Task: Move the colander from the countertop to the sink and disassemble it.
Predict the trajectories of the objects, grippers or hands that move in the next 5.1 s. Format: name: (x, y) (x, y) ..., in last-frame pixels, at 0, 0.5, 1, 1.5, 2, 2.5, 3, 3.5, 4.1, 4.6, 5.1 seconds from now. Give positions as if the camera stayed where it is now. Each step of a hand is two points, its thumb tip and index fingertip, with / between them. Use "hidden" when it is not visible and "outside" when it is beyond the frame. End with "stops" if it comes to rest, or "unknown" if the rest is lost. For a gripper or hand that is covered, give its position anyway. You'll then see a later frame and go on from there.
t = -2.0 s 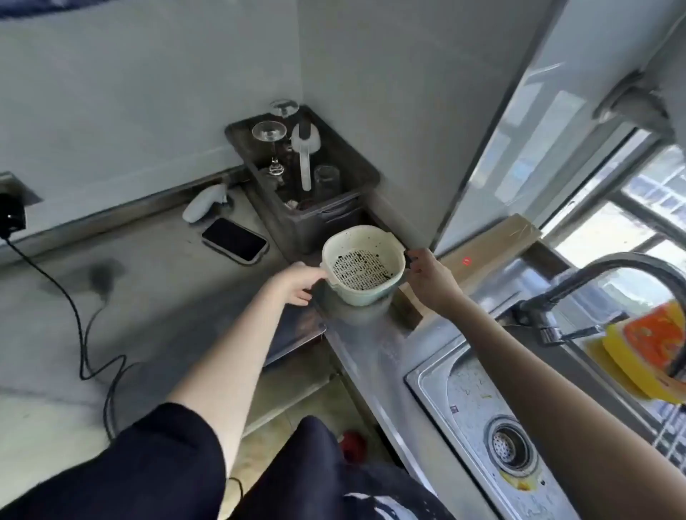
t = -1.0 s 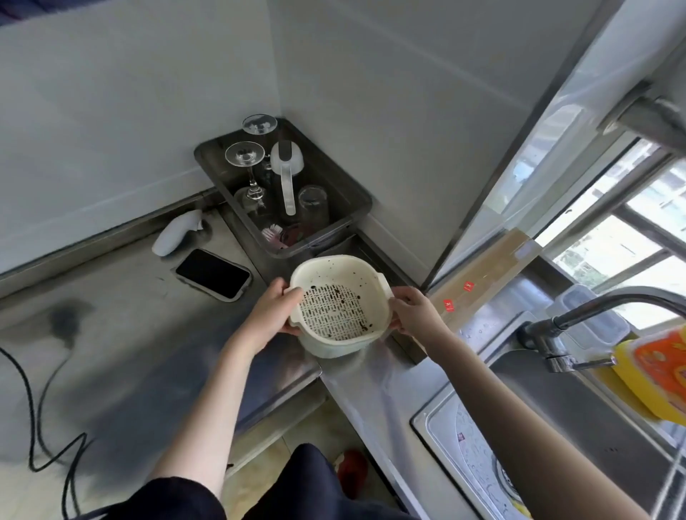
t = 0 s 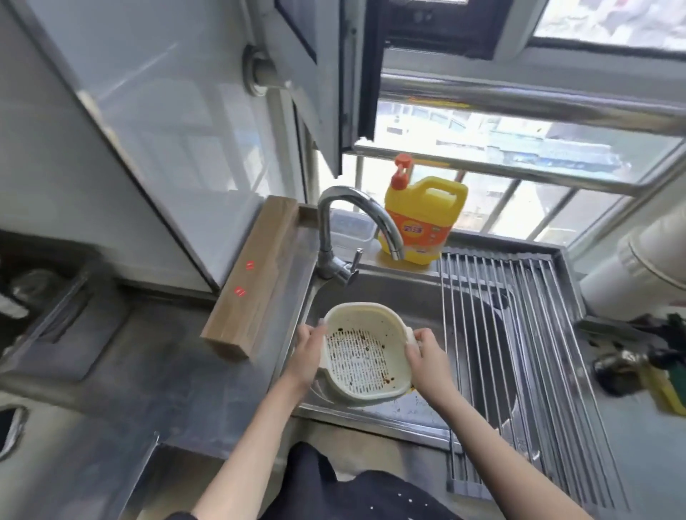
cream plastic colander: (366, 351) (359, 347) (366, 349) (389, 343) (473, 288) (458, 284) (396, 321) (433, 327) (430, 335) stops
green plastic colander: hidden hidden hidden (372, 357) (375, 346) (378, 329) (354, 353) (364, 343) (372, 330) (385, 333) (450, 284)
transparent plastic box: hidden hidden hidden (366, 384) (365, 371) (368, 357) (337, 367) (349, 359) (351, 341) (352, 332) (350, 321)
left hand: (327, 318)/(322, 338) (321, 325)/(337, 338) (334, 337)/(342, 324) (346, 347)/(358, 334) (345, 341)/(354, 327) (348, 327)/(357, 316) (337, 344)/(330, 327) (340, 339)/(334, 326) (348, 322)/(337, 315) (349, 311)/(333, 309) (338, 308)/(320, 303)
right hand: (407, 341)/(406, 342) (405, 345)/(407, 344) (399, 340)/(414, 344) (419, 324)/(423, 328) (495, 318)/(504, 323) (475, 322)/(483, 321) (406, 350)/(411, 352) (426, 357)/(418, 350) (394, 348)/(395, 344) (407, 355)/(406, 342) (484, 305)/(480, 299)

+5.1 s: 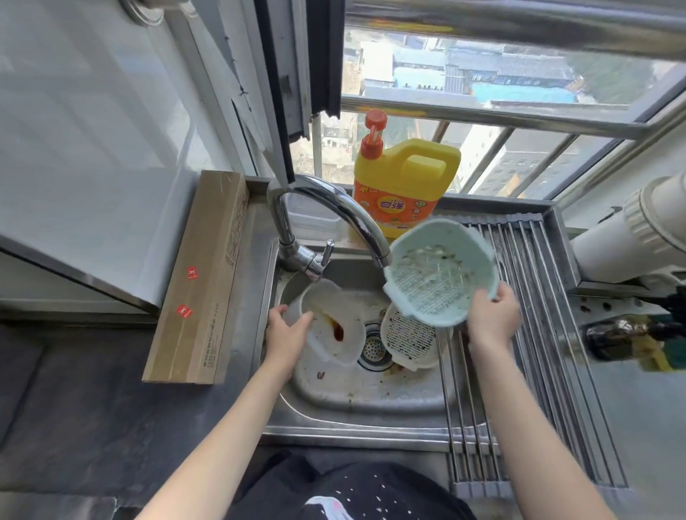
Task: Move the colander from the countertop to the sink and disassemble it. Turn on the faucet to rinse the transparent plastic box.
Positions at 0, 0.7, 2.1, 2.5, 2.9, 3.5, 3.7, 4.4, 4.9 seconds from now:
cream plastic colander: (416, 336) (417, 328) (387, 323) (461, 352) (481, 344) (495, 342) stops
green plastic colander: (441, 272) (479, 261) stops
transparent plastic box: (327, 323) (336, 324) (309, 326) (320, 334) (347, 336) (345, 339) (361, 333) (325, 337) (326, 336)
left hand: (312, 311)/(289, 304) (306, 320)/(293, 306) (283, 317)/(268, 308) (294, 328)/(284, 323) (319, 324)/(312, 320) (339, 344)/(319, 303) (341, 372)/(352, 308) (296, 333)/(281, 312) (276, 331)/(284, 327)
right hand: (481, 293)/(476, 285) (391, 353)/(405, 335) (386, 355)/(397, 359) (453, 395)/(465, 398) (470, 399)/(478, 391) (498, 379)/(535, 334) (471, 365)/(486, 322) (361, 275)/(340, 247) (327, 249)/(329, 253)

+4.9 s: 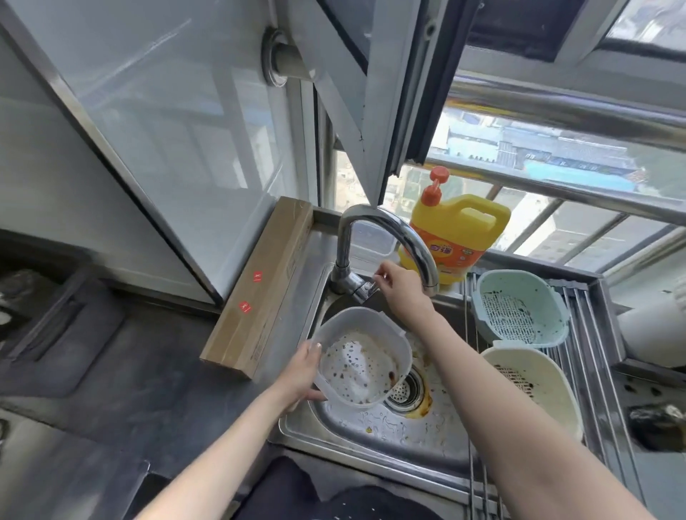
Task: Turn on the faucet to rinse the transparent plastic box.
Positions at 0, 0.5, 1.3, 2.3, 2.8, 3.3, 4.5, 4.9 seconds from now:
transparent plastic box: (361, 357) (372, 350) (383, 357) (409, 344) (408, 346) (416, 327) (396, 343) (412, 350)
chrome faucet lever: (374, 283) (380, 289) stops
left hand: (318, 341)/(324, 341) (333, 339)/(340, 335) (342, 345)/(351, 334) (375, 361)/(378, 349) (382, 363)/(388, 354) (389, 361)/(395, 325) (379, 338)/(389, 333) (402, 326)/(390, 305)
right hand: (377, 276)/(378, 280) (381, 286)/(386, 292) (396, 303)/(385, 292) (440, 312)/(436, 306) (451, 315)/(445, 299) (468, 321)/(465, 291) (447, 356)/(447, 365) (415, 358)/(416, 317)

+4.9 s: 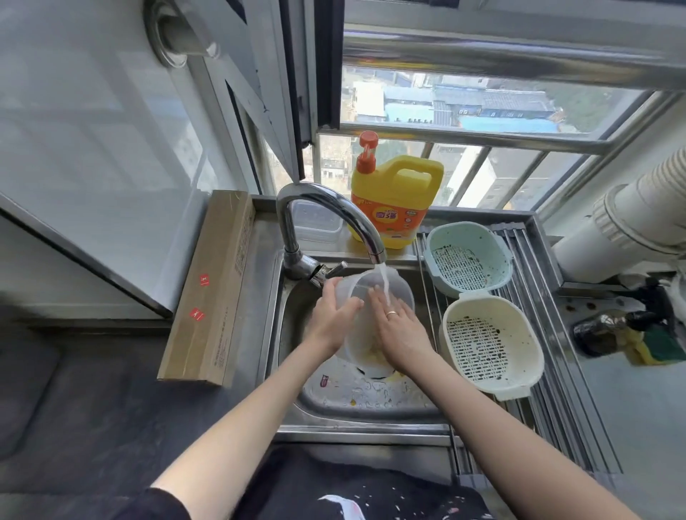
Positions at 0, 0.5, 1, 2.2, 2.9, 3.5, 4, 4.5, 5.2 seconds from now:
transparent plastic box: (375, 318) (369, 306) (380, 291) (363, 327) (370, 325) (386, 301) (389, 293) (387, 293) (375, 328)
left hand: (360, 298)/(347, 280) (347, 309)/(338, 272) (348, 304)/(347, 265) (322, 302)/(345, 309) (347, 313)/(359, 323) (382, 300)/(357, 273) (390, 289)/(350, 269) (361, 268)/(367, 282) (355, 280)/(354, 311)
right hand: (380, 325)/(375, 287) (350, 340)/(356, 322) (381, 366)/(363, 344) (397, 310)/(388, 315) (395, 326)/(375, 337) (420, 321)/(391, 324) (421, 310)/(421, 308) (410, 310)/(427, 305) (418, 316)/(379, 323)

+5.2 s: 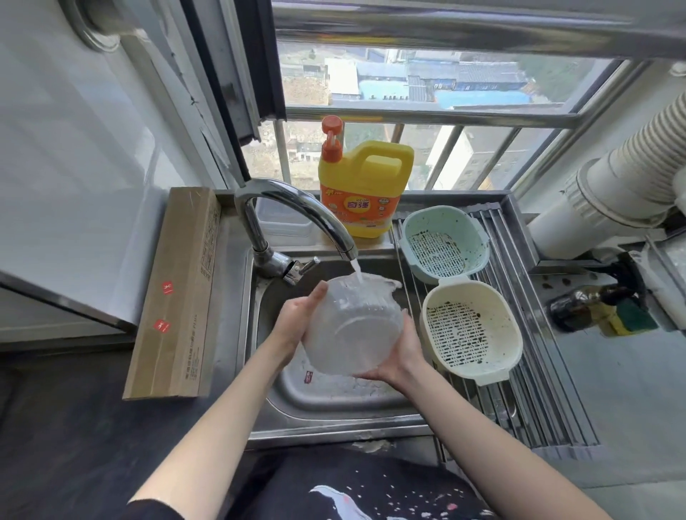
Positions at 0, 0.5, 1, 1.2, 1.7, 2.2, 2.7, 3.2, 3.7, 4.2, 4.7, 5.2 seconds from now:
cream plastic colander: (471, 329) (471, 329) (471, 329) (471, 329) (403, 345) (381, 364) (406, 360) stops
green plastic colander: (445, 244) (445, 244) (445, 244) (445, 244) (445, 244) (445, 244) (445, 244) (446, 244) (452, 336) (328, 362) (317, 364) (317, 364)
transparent plastic box: (353, 324) (347, 320) (327, 338) (305, 339) (288, 340) (274, 335) (284, 335) (283, 341) (280, 336) (264, 332) (278, 338) (355, 310)
left hand: (327, 278)/(330, 309) (306, 297)/(342, 341) (296, 322)/(318, 328) (289, 297)/(298, 314) (263, 293)/(272, 321) (253, 291)/(258, 324) (262, 294)/(271, 318) (263, 294)/(278, 316) (259, 291)/(274, 310) (246, 288)/(245, 307) (274, 289)/(266, 310) (321, 266)/(342, 294)
right hand: (397, 307)/(358, 317) (390, 287)/(378, 307) (381, 319)/(375, 324) (405, 319)/(425, 303) (390, 370)/(382, 357) (366, 377)/(358, 376) (394, 380)/(387, 375) (427, 289)/(435, 274) (463, 366)/(456, 351) (349, 391)/(339, 383) (347, 390)/(333, 380) (409, 278)/(372, 291)

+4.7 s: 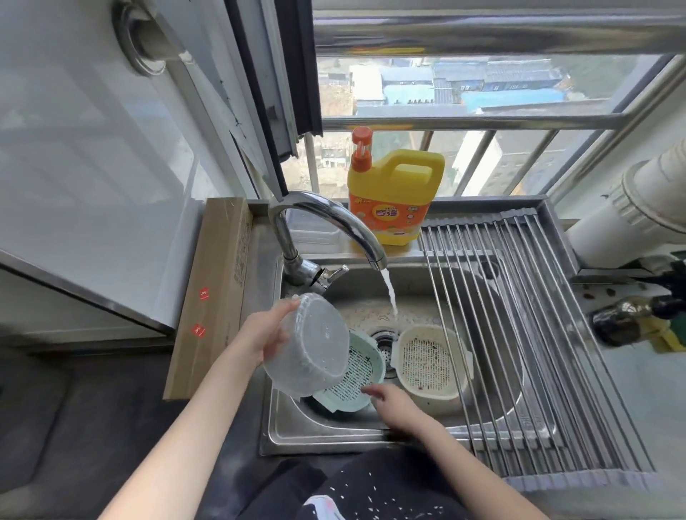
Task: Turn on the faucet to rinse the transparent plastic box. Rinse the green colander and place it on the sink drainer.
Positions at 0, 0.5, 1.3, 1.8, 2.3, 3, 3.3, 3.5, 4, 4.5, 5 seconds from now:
transparent plastic box: (307, 345) (384, 318) (389, 311) (390, 353) (414, 382) (488, 322) (485, 255) (472, 243) stops
left hand: (304, 297)/(295, 317) (350, 275)/(371, 302) (353, 271)/(381, 285) (365, 345)/(370, 321) (378, 361)/(400, 323) (434, 355)/(454, 296) (481, 260)/(453, 234) (464, 248)/(440, 223) (452, 269)/(439, 239) (320, 380)/(338, 376) (318, 396)/(332, 390)
right hand: (375, 399)/(360, 389) (439, 288)/(400, 300) (428, 303)/(416, 291) (427, 362)/(426, 322) (499, 344)/(471, 341) (532, 299)/(535, 290) (517, 233)/(530, 223) (502, 231)/(509, 228) (512, 227)/(528, 209) (380, 386)/(378, 378) (381, 362)/(395, 346)

